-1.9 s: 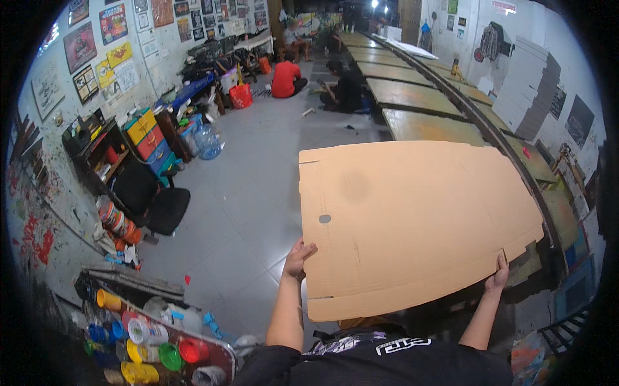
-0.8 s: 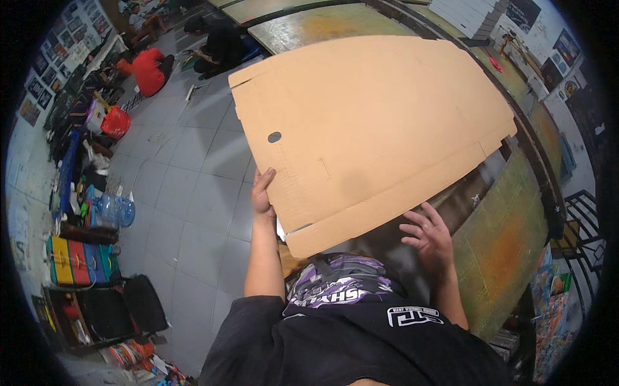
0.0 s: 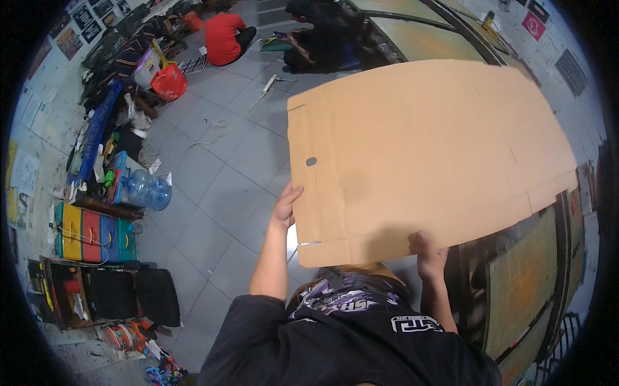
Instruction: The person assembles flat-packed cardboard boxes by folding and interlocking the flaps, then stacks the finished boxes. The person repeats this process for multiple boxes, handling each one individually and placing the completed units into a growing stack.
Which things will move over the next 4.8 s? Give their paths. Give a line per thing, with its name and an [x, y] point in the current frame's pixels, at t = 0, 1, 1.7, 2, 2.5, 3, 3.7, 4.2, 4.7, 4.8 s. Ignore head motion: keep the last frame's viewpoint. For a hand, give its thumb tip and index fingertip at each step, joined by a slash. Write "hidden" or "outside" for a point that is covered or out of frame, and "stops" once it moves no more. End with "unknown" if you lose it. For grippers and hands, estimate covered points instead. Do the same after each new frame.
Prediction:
flat brown and white cardboard box blank: [430, 154] [322, 10] [288, 5] [281, 1] [279, 1] outside [300, 16] [322, 57] [416, 208] [427, 245]
left hand: [302, 187]/[307, 176] [261, 95]/[265, 100] [247, 71]/[244, 83] [239, 30]/[241, 32] [236, 26]/[238, 26] [245, 28]/[245, 28] [261, 64]/[260, 66] [261, 98]/[262, 97] [304, 187]/[307, 185] [318, 213]/[321, 211]
right hand: [420, 233]/[424, 223] [322, 62]/[323, 58] [323, 41]/[323, 37] [340, 51]/[341, 47] [342, 28]/[348, 27] [267, 28]/[265, 22] [293, 64]/[289, 55] [298, 107]/[295, 96] [370, 266]/[386, 265] [376, 297]/[391, 298]

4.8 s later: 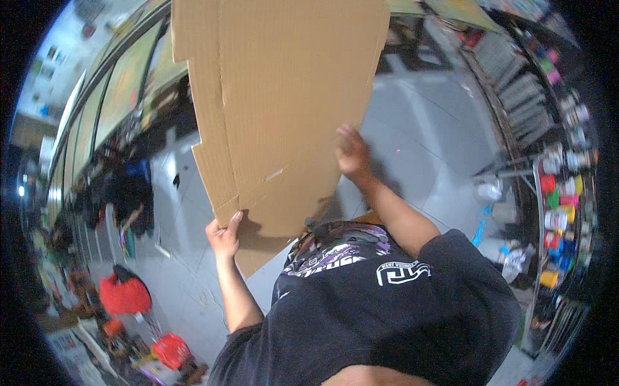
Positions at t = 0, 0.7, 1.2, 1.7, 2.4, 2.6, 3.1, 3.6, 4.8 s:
flat brown and white cardboard box blank: [276, 101] [470, 46] [531, 50] [525, 37] outside outside outside outside outside
left hand: [242, 213]/[242, 210] [419, 88]/[416, 86] [491, 80]/[495, 73] [519, 67]/[516, 55] [483, 10]/[482, 11] outside outside outside outside
right hand: [339, 148]/[339, 132] [482, 119]/[483, 106] [504, 75]/[513, 71] [528, 63]/[528, 63] [493, 11]/[495, 7] outside outside outside outside

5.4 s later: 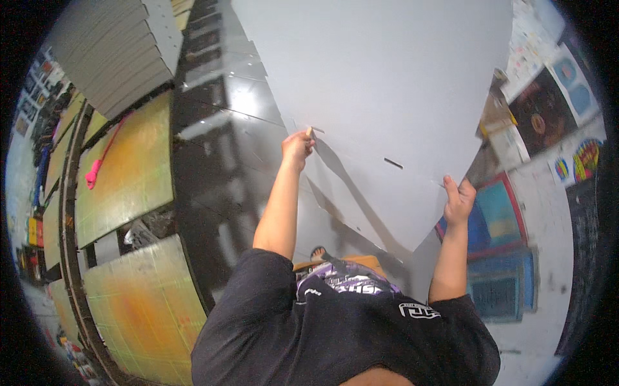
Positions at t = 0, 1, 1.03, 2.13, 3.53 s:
flat brown and white cardboard box blank: [377, 92] outside outside outside [161, 28]
left hand: [309, 134]/[308, 132] [216, 37]/[218, 37] [213, 33]/[215, 33] outside [197, 28]/[176, 32]
right hand: [444, 178]/[442, 172] outside/[291, 1] outside outside [198, 12]/[195, 10]

